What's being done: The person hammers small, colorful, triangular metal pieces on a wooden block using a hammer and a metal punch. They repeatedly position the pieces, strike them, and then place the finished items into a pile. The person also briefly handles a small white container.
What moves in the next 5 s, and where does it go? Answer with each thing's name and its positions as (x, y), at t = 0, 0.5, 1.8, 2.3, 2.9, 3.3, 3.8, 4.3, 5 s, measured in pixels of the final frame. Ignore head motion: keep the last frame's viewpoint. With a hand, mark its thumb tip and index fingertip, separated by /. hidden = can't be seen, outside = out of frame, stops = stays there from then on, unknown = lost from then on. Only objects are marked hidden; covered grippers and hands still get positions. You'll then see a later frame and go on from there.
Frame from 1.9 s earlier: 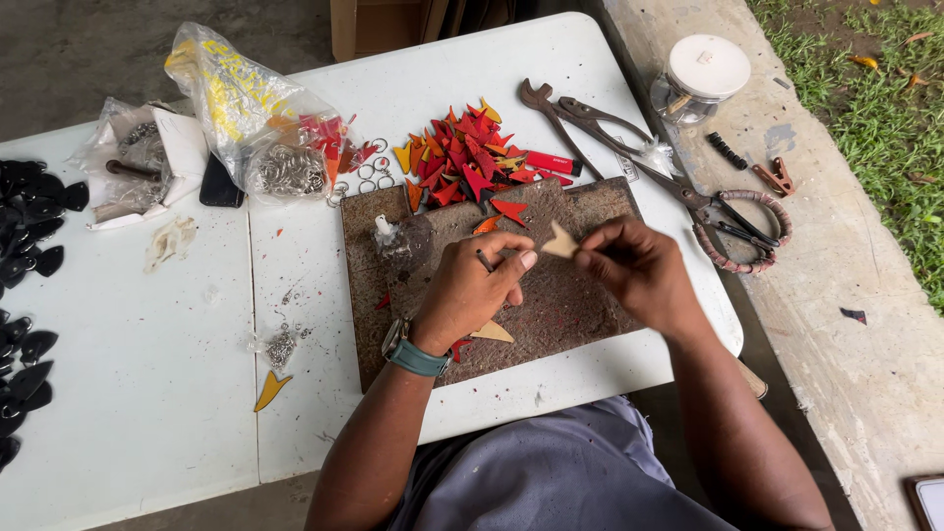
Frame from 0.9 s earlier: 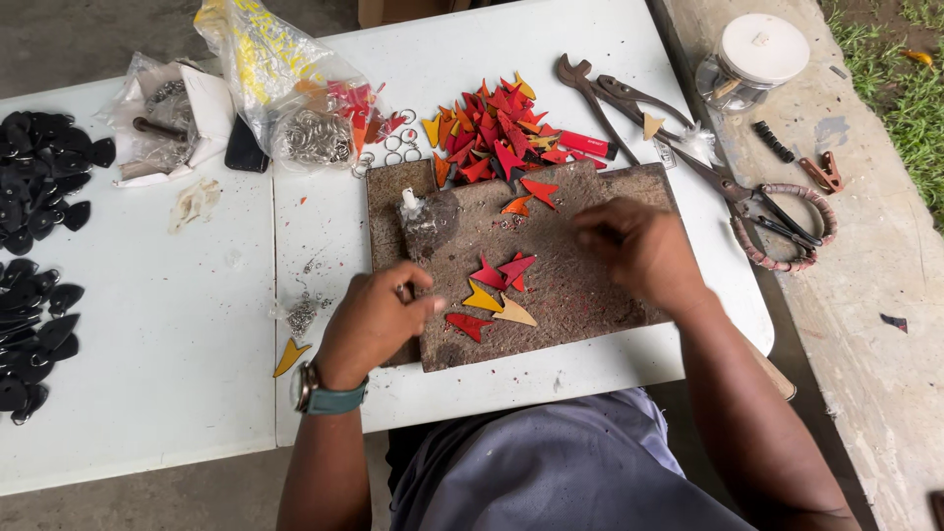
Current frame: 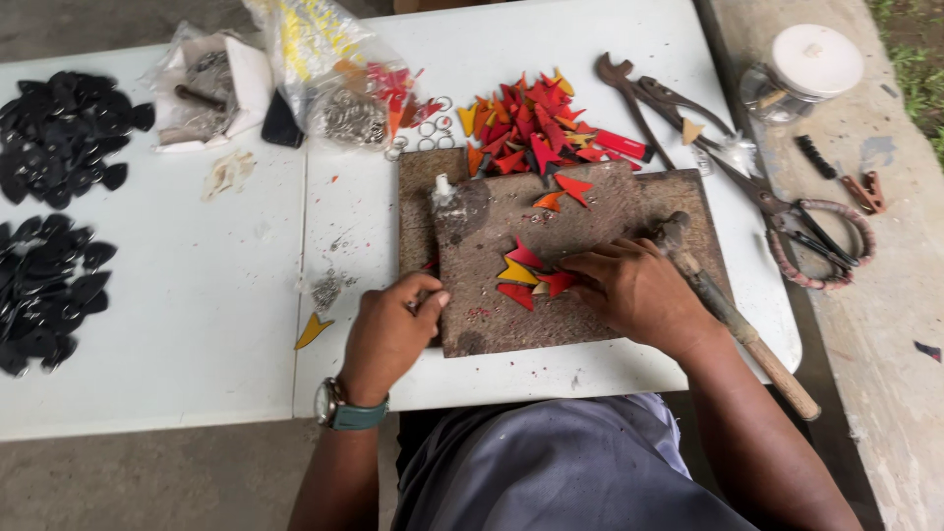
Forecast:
ball-peen hammer with wooden handle: (730, 320) (730, 320) (730, 320) (730, 320) (730, 320) (730, 320) (719, 311) (774, 252) (793, 255)
thin metal punch: (419, 302) (340, 312) (368, 313) (539, 282) (503, 286) (498, 282) (592, 253) (588, 251) (604, 266)
yellow arrowhead piece: (311, 329) hidden (390, 314) (574, 300) (566, 299) stops
crimson arrowhead piece: (558, 280) hidden hidden (594, 265) (593, 271) (592, 275) (589, 283) (589, 283) hidden
yellow arrowhead piece: (516, 273) (499, 284) (513, 269) stops
left hand: (445, 296)/(443, 288) (356, 316)/(344, 307) (394, 299)/(388, 314) (572, 285)/(558, 295) (525, 293)/(505, 284) (518, 292)/(509, 300) (603, 267)/(591, 258) (598, 268)/(587, 262) (605, 281)/(599, 269)
right hand: (578, 290)/(566, 262) (513, 293)/(505, 262) (477, 243)/(462, 228) (604, 250)/(591, 244) (619, 279)/(595, 248) (597, 291)/(582, 256) (687, 299)/(696, 251) (717, 260)/(741, 235) (707, 231)/(733, 221)

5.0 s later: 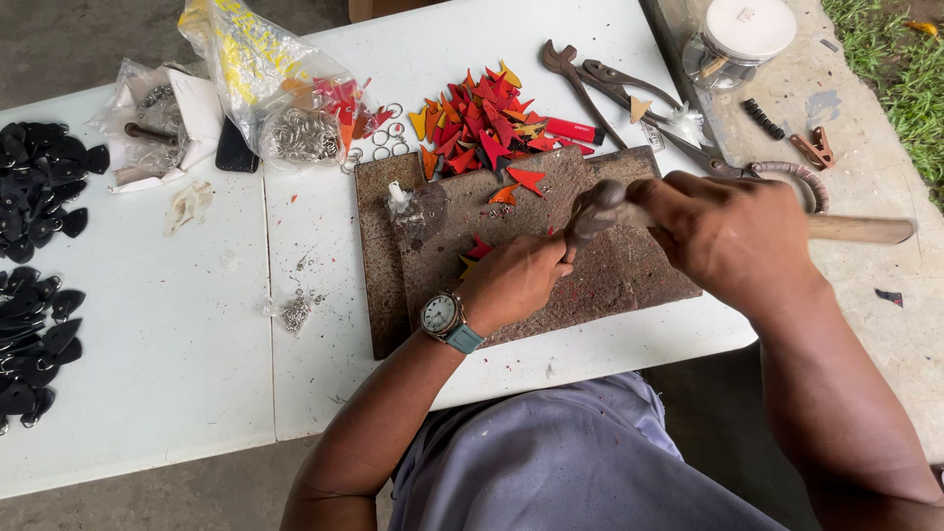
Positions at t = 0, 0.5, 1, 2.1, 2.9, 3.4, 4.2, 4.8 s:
ball-peen hammer with wooden handle: (737, 221) (809, 146) (718, 254) (691, 259) (691, 259) (691, 259) (690, 258) (685, 236)
thin metal punch: (568, 252) (570, 251) (519, 220) (470, 250) (494, 258) (450, 274) (517, 241) (536, 242)
yellow arrowhead piece: (532, 290) (532, 290) (532, 290) (532, 290) (536, 291) (542, 254) stops
crimson arrowhead piece: hidden hidden hidden (529, 238) (511, 169) stops
left hand: (571, 268)/(564, 256) (565, 268)/(563, 259) (524, 218)/(525, 218) (490, 255)/(486, 253) (508, 273)/(504, 252) (462, 280)/(453, 258) (535, 249)/(531, 251) (553, 258)/(542, 255)
right hand: (658, 206)/(680, 194) (716, 158)/(728, 142) (645, 239)/(643, 196) (542, 239)/(537, 221) (546, 307)/(544, 272) (554, 251)/(547, 240) (618, 265)/(627, 218) (640, 250)/(662, 213)

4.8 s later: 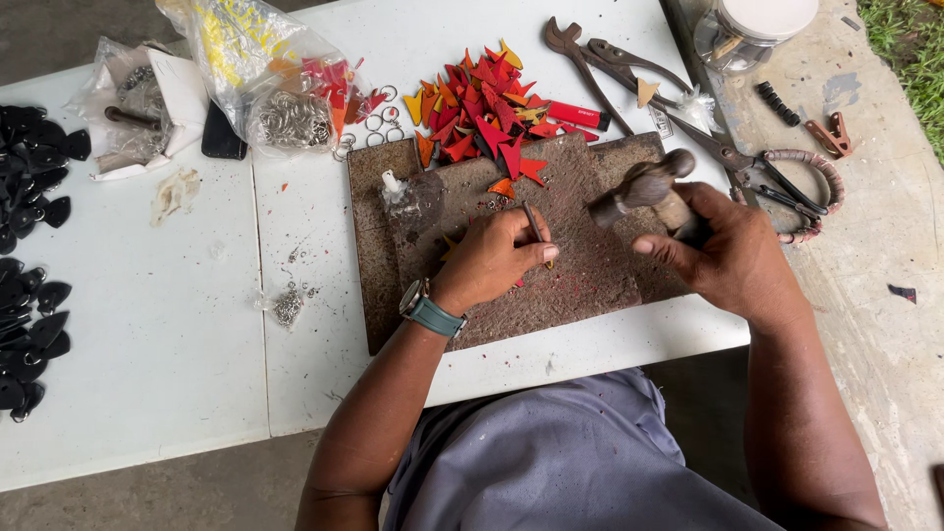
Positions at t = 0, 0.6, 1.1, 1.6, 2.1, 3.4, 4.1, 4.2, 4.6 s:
ball-peen hammer with wooden handle: (693, 229) (719, 185) (744, 209) (735, 233) (695, 263) (686, 266) stops
thin metal punch: (537, 233) (556, 242) (560, 241) (546, 238) (467, 214) (475, 219) (443, 232) (417, 224) (413, 235)
yellow arrowhead piece: (549, 260) hidden hidden hidden (509, 227) (528, 229) (572, 196) (566, 172) (497, 139)
left hand: (554, 250)/(543, 246) (564, 259)/(550, 256) (563, 260)/(552, 250) (553, 257)/(541, 253) (464, 212)/(471, 202) (477, 221)/(487, 211) (461, 232)/(467, 233) (435, 222)/(442, 224) (432, 233)/(435, 237)
right hand: (646, 243)/(669, 204) (669, 198)/(679, 166) (655, 198)/(659, 170) (650, 222)/(665, 185) (621, 260)/(618, 220) (610, 247)/(610, 198) (577, 199)/(570, 187) (573, 177)/(571, 166) (491, 243)/(472, 226)

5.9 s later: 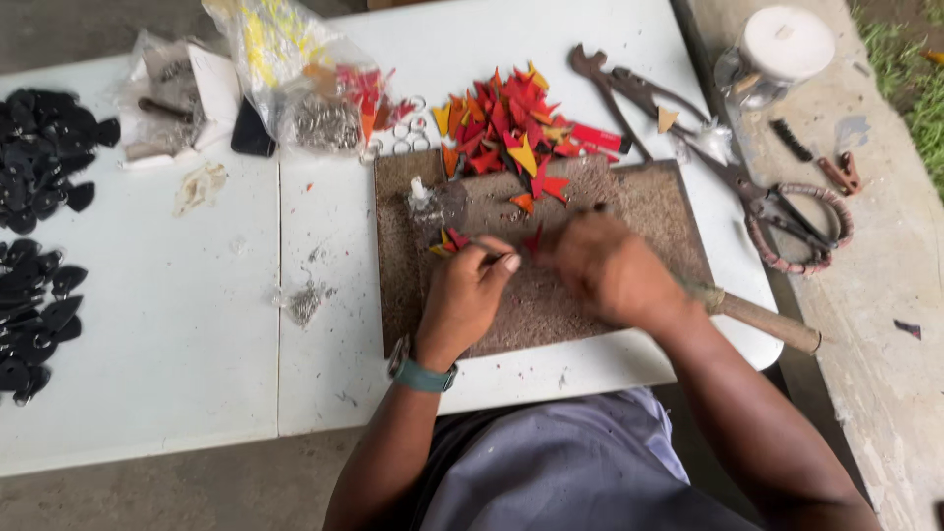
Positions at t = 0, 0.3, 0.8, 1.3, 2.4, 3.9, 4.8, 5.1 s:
ball-peen hammer with wooden handle: (702, 296) (702, 296) (702, 296) (697, 280) (775, 150) (697, 273) stops
thin metal punch: (491, 257) (488, 242) (529, 249) (533, 251) (559, 263) (507, 260) (519, 301) (534, 307)
crimson arrowhead piece: (533, 243) (533, 266) (542, 282) (542, 282) hidden (545, 264) (567, 225) (553, 187)
left hand: (516, 264)/(509, 260) (512, 250)/(503, 250) (544, 267)/(536, 262) (550, 268)/(542, 263) (562, 281)/(552, 270) (527, 271)/(523, 268) (548, 302)/(541, 291) (541, 318)/(536, 314)
right hand: (559, 267)/(547, 252) (569, 301)/(557, 273) (569, 314)/(571, 291) (639, 262)/(645, 231) (701, 186)/(731, 174) (553, 278)/(543, 257) (570, 225)/(570, 201) (515, 250)/(498, 232)

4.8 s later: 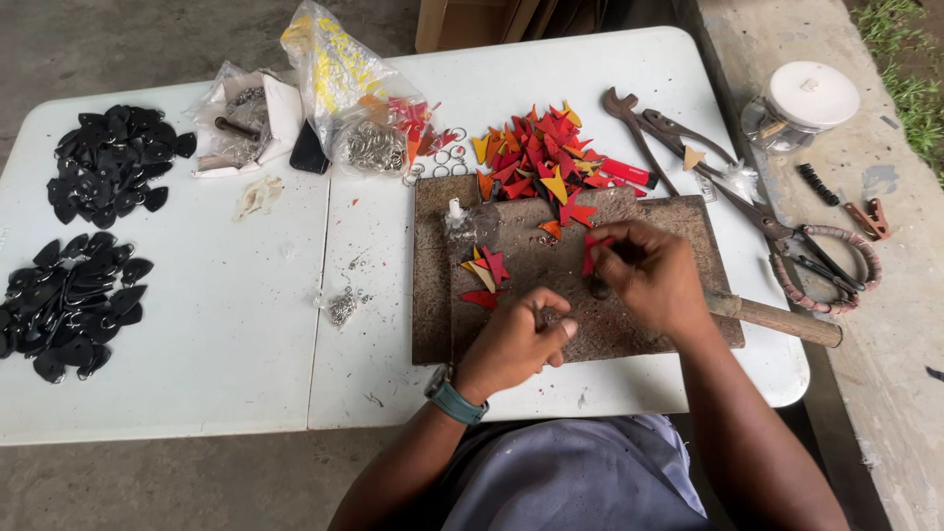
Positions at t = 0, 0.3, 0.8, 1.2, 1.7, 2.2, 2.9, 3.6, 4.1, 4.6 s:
ball-peen hammer with wooden handle: (718, 304) (718, 304) (718, 304) (718, 304) (718, 304) (718, 304) (735, 252) (784, 286) (793, 292) (718, 311)
thin metal punch: (543, 320) (557, 327) (513, 325) (503, 300) (567, 279) (569, 280) (584, 284) (594, 295) (590, 291) (531, 259)
crimson arrowhead piece: (593, 251) (582, 215) stops
crimson arrowhead piece: (494, 264) (494, 264) (494, 256) (563, 293) (583, 308) (580, 313) (580, 313) hidden hidden (565, 280)
left hand: (571, 323)/(565, 313) (563, 338)/(558, 334) (534, 333)/(526, 334) (525, 315)/(516, 313) (583, 292)/(569, 288) (583, 298)/(573, 289) (589, 304)/(581, 295) (583, 314)/(593, 294) (587, 311)/(585, 300) (522, 254)/(532, 250)
right hand: (596, 251)/(597, 229) (541, 271)/(526, 253) (513, 274)/(505, 263) (590, 323)/(570, 305) (583, 356)/(581, 322) (637, 324)/(641, 306) (695, 266)/(719, 222) (718, 281)/(707, 245) (710, 276)/(717, 233) (622, 305)/(624, 259)

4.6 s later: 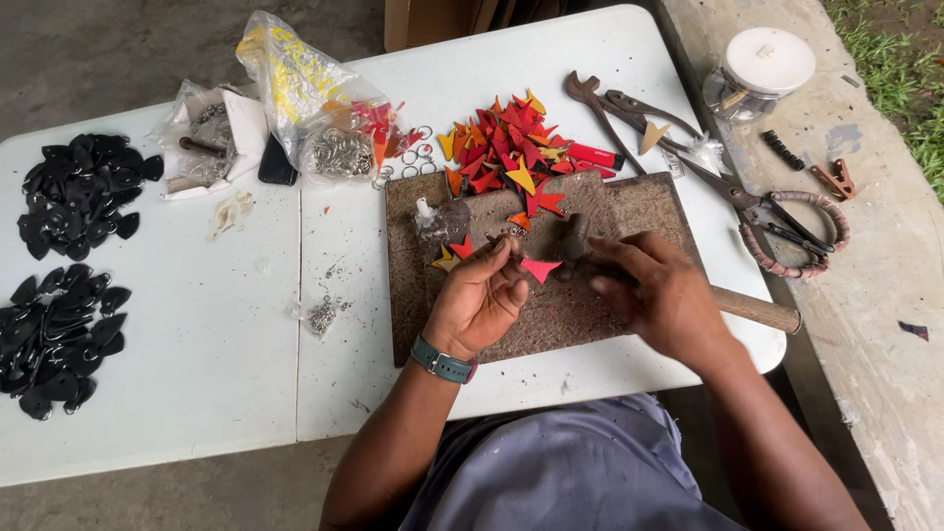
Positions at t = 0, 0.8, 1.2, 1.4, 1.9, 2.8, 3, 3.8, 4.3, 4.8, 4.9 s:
ball-peen hammer with wooden handle: (683, 286) (675, 280) (675, 280) (675, 280) (675, 280) (675, 280) (675, 280) (707, 244) (731, 224) (719, 210) (727, 271)
thin metal punch: (504, 251) (511, 288) (472, 283) (421, 277) (445, 264) (492, 272) (491, 273) (545, 268) (551, 269) (571, 273) (572, 276)
crimson arrowhead piece: (540, 268) (557, 273) (559, 244) (546, 199) stops
tan arrowhead piece: (453, 267) (453, 267) (453, 267) (453, 267) (454, 268) (549, 279) (548, 288) (548, 288) hidden hidden hidden
left hand: (496, 247)/(504, 242) (528, 293)/(537, 294) (497, 278)/(502, 277) (446, 271)/(436, 264) (461, 275)/(444, 263) (507, 284)/(495, 278) (514, 286)/(501, 286) (560, 284)/(550, 277) (565, 290)/(554, 279) (571, 293)/(561, 285) (571, 296)/(562, 288)
right hand: (596, 289)/(594, 243) (569, 265)/(572, 253) (569, 240)/(567, 222) (568, 211)/(567, 171) (526, 267)/(524, 251) (571, 317)/(565, 299) (585, 307)/(574, 283) (669, 247)/(686, 213) (682, 221)/(699, 185) (680, 226)/(701, 181) (666, 257)/(680, 217)

